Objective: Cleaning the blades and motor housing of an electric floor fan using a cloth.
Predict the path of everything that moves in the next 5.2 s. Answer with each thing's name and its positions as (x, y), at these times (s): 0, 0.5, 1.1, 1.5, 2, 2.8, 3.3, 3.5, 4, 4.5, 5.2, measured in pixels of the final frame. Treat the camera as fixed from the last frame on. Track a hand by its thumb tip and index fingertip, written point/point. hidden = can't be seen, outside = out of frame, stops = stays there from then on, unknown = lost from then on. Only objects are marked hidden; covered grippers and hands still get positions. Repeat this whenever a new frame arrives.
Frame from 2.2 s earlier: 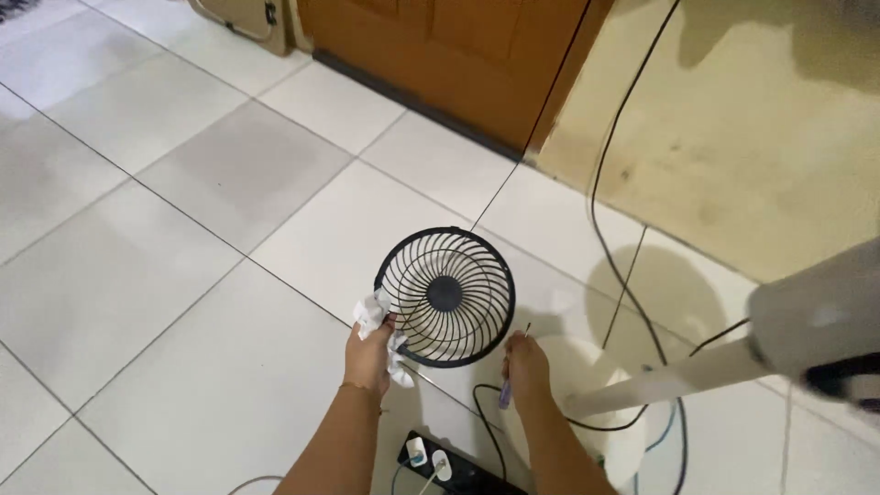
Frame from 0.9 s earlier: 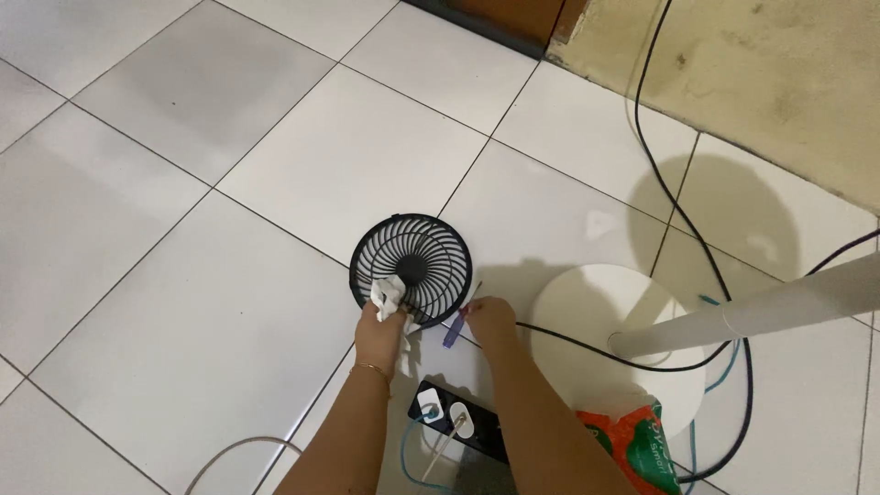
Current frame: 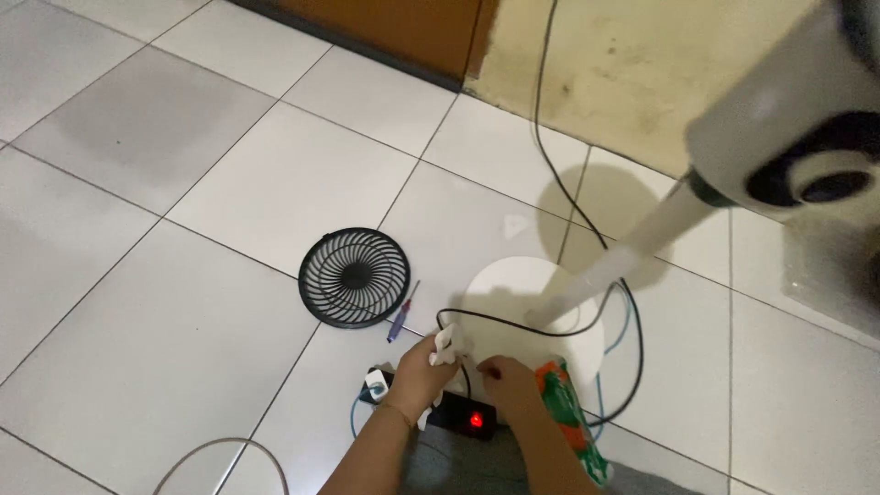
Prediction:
crumpled white wipe: (444, 349) (464, 373) (462, 380) (458, 384) (455, 388) (624, 392) outside hidden hidden outside hidden
crumpled white wipe: hidden hidden hidden hidden hidden (672, 390) outside outside hidden outside outside
black fan power cord with plug: (516, 325) (520, 331) (524, 330) (522, 329) (518, 327) (562, 349) stops
left hand: (458, 363)/(453, 337) (477, 387)/(471, 366) (475, 391)/(466, 379) (471, 398)/(463, 380) (470, 404)/(463, 389) (686, 421)/(643, 350) unknown
right hand: (487, 374)/(483, 364) (483, 443)/(479, 420) (489, 440)/(486, 429) (489, 443)/(486, 432) (486, 423)/(488, 417) (669, 396)/(644, 366) outside outside unknown

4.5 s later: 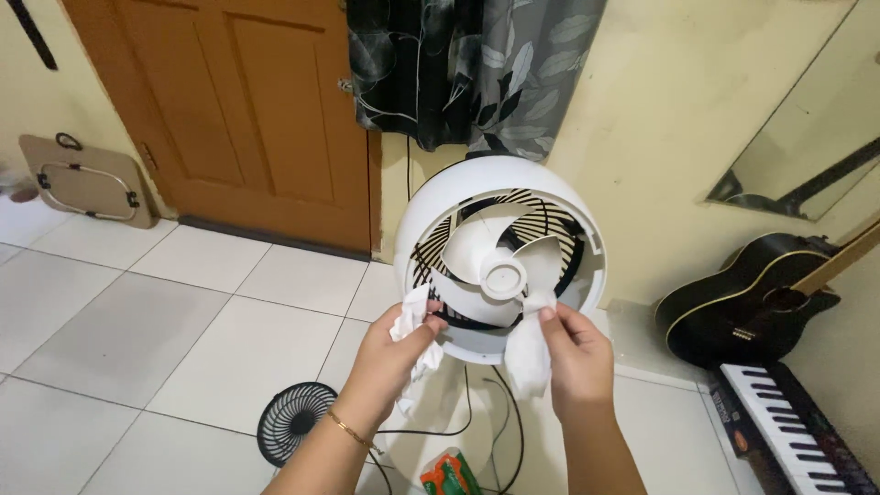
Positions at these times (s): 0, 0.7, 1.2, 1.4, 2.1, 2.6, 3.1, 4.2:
crumpled white wipe: (414, 334) (431, 345) (454, 320) (457, 321) (448, 316) (442, 316) stops
crumpled white wipe: (529, 346) (524, 320) (537, 296) (538, 285) (497, 223) (473, 245) (494, 230) (491, 247)
white fan blade rotor: (503, 278) (503, 278) (503, 278) (503, 278) (486, 266) (479, 275) (482, 275) (494, 288)
left hand: (434, 322)/(440, 310) (446, 344)/(442, 295) (466, 310)/(447, 274) (469, 307)/(448, 276) (459, 299)/(462, 273) (453, 302)/(465, 269) (452, 300)/(466, 266) (448, 295)/(461, 265)
right hand: (546, 315)/(540, 306) (539, 311)/(546, 298) (543, 286)/(546, 269) (543, 273)/(545, 258) (507, 233)/(498, 217) (491, 276)/(477, 256) (506, 247)/(494, 228) (536, 260)/(520, 239)

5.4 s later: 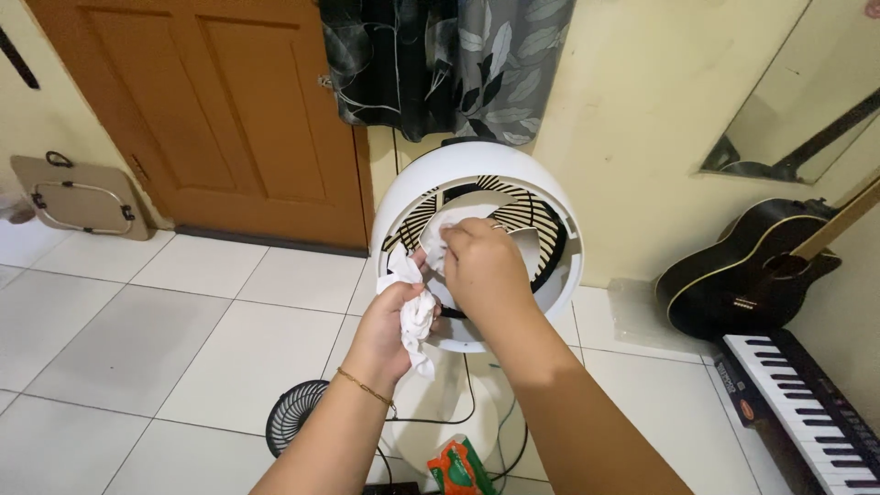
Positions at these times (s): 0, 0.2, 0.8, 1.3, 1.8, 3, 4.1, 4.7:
crumpled white wipe: (437, 241) (449, 236) (440, 234) (463, 234) (428, 242) (426, 237) (430, 235) (472, 209)
white fan blade rotor: (457, 282) (460, 281) (452, 279) (463, 269) (461, 238) (462, 238) (464, 238) (465, 267)
right hand: (452, 249)/(444, 231) (465, 239)/(456, 224) (457, 240)/(450, 225) (477, 228)/(475, 208) (449, 258)/(432, 235) (441, 251)/(421, 237) (448, 256)/(431, 246) (487, 223)/(476, 205)

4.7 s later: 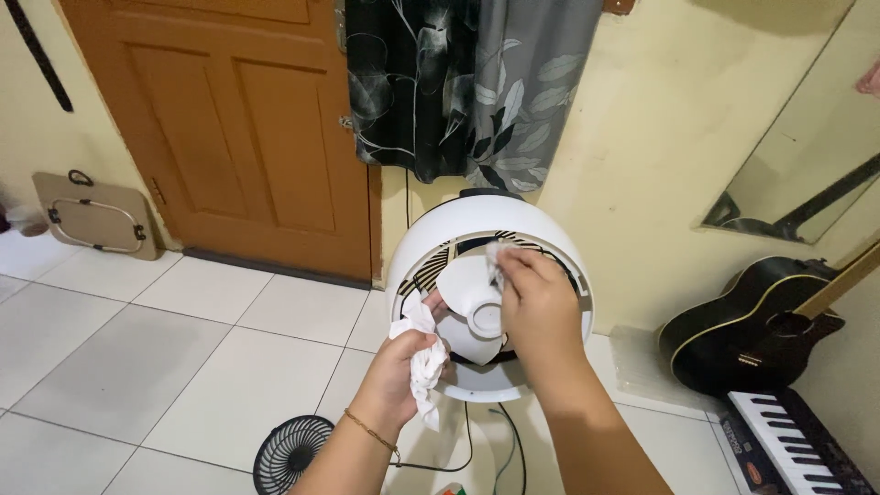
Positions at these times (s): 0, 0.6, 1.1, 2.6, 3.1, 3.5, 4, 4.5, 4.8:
crumpled white wipe: (495, 261) (446, 283) (498, 294) (512, 266) (487, 273) (517, 256) (522, 273) (508, 273) (494, 271)
white fan blade rotor: (484, 318) (483, 294) (483, 318) (488, 321) (480, 321) (487, 321) (484, 321) (482, 321) (476, 319)
left hand: (432, 337)/(450, 294) (433, 336)/(451, 297) (429, 340)/(449, 297) (433, 345)/(448, 314) (434, 349)/(444, 306) (435, 350)/(445, 306) (433, 350)/(451, 305) stops
right hand: (508, 276)/(499, 258) (463, 293)/(447, 277) (507, 292)/(498, 265) (510, 285)/(512, 273) (490, 282)/(489, 276) (508, 273)/(505, 253) (512, 283)/(531, 253) (508, 277)/(515, 253) (498, 292)/(494, 270)

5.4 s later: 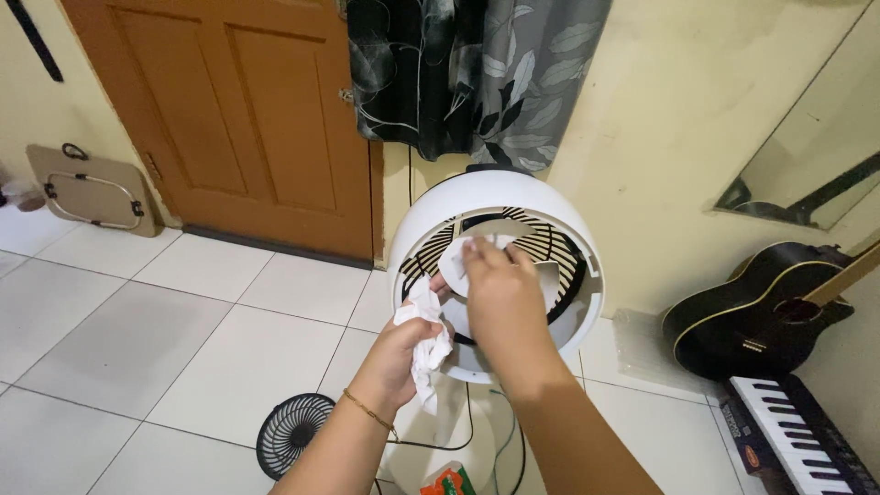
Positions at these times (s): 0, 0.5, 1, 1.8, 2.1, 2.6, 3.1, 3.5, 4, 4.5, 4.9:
crumpled white wipe: (428, 340) (421, 340) (424, 336) (452, 348) (459, 351) (468, 352) (457, 302) (488, 292) (476, 301) (465, 302) (461, 304)
crumpled white wipe: (465, 256) (475, 299) (496, 319) (511, 322) (503, 337) (504, 342) (554, 299) (542, 277) (514, 274) (514, 259) (509, 256)
white fan blade rotor: (472, 296) (484, 289) (491, 294) (491, 294) (491, 294) (491, 294) (491, 294) (504, 303) (497, 305) (485, 300) (488, 301)
left hand: (436, 328)/(452, 281) (431, 331)/(449, 273) (442, 326)/(434, 295) (476, 325)/(481, 310) (485, 333)/(493, 326) (490, 336)/(500, 332) (477, 302)/(468, 278) (502, 301)/(495, 256) (487, 307)/(484, 256) (478, 311)/(479, 272) (477, 311)/(483, 264)
right hand: (480, 278)/(473, 243) (500, 304)/(484, 284) (509, 343)/(535, 265) (531, 333)/(520, 323) (532, 336)/(513, 329) (507, 364)/(506, 352) (551, 316)/(571, 295) (540, 295)/(553, 280) (513, 300)/(503, 281) (512, 300)/(499, 272) (510, 298)/(499, 267)

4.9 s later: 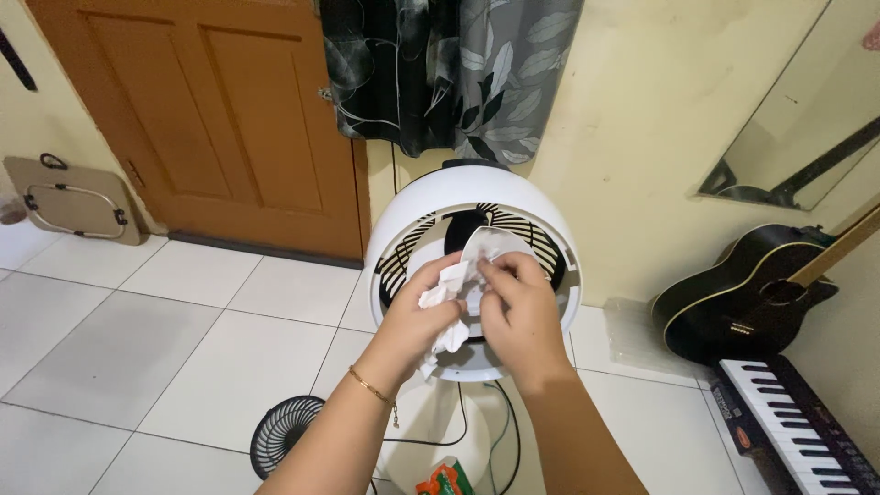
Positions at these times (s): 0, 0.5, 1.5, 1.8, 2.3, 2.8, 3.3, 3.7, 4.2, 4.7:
crumpled white wipe: (445, 300) (446, 304) (436, 307) (436, 306) (438, 305) (436, 306) (430, 308) stops
crumpled white wipe: (491, 250) (490, 253) (449, 241) (480, 236) (471, 229) (470, 238) (470, 256) (472, 248) (483, 243) (451, 246)
left hand: (461, 307)/(467, 260) (464, 310)/(466, 256) (450, 310)/(455, 261) (452, 312)/(458, 258) (452, 312)/(458, 255) (451, 312)/(456, 252) (443, 311)/(453, 254) (443, 307)/(451, 253) (442, 305)/(444, 253) (441, 304)/(441, 259)
right hand: (494, 292)/(482, 261) (501, 289)/(496, 253) (463, 282)/(454, 240) (489, 276)/(483, 251) (469, 263)/(458, 229) (488, 270)/(464, 241) (483, 289)/(462, 277) (510, 279)/(484, 256) (503, 279)/(487, 251) (456, 292)/(446, 255)

